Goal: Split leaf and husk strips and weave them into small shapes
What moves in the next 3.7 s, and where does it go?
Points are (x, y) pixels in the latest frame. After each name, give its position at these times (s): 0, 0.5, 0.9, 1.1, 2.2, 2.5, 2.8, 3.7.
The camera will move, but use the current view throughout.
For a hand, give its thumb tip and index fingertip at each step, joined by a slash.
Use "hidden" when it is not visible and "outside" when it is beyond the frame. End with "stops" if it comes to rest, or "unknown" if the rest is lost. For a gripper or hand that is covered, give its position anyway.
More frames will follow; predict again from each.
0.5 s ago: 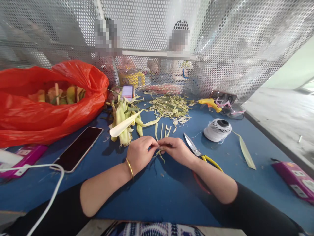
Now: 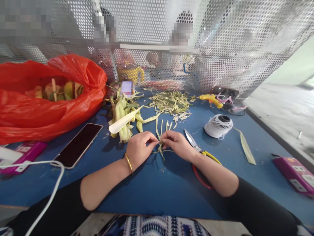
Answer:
left hand: (156, 140)/(156, 144) (156, 140)/(157, 144) (157, 140)/(156, 144) (156, 141)/(155, 144) (161, 140)/(154, 141) (163, 142)/(156, 144) (164, 147)/(156, 148) (167, 135)/(160, 136)

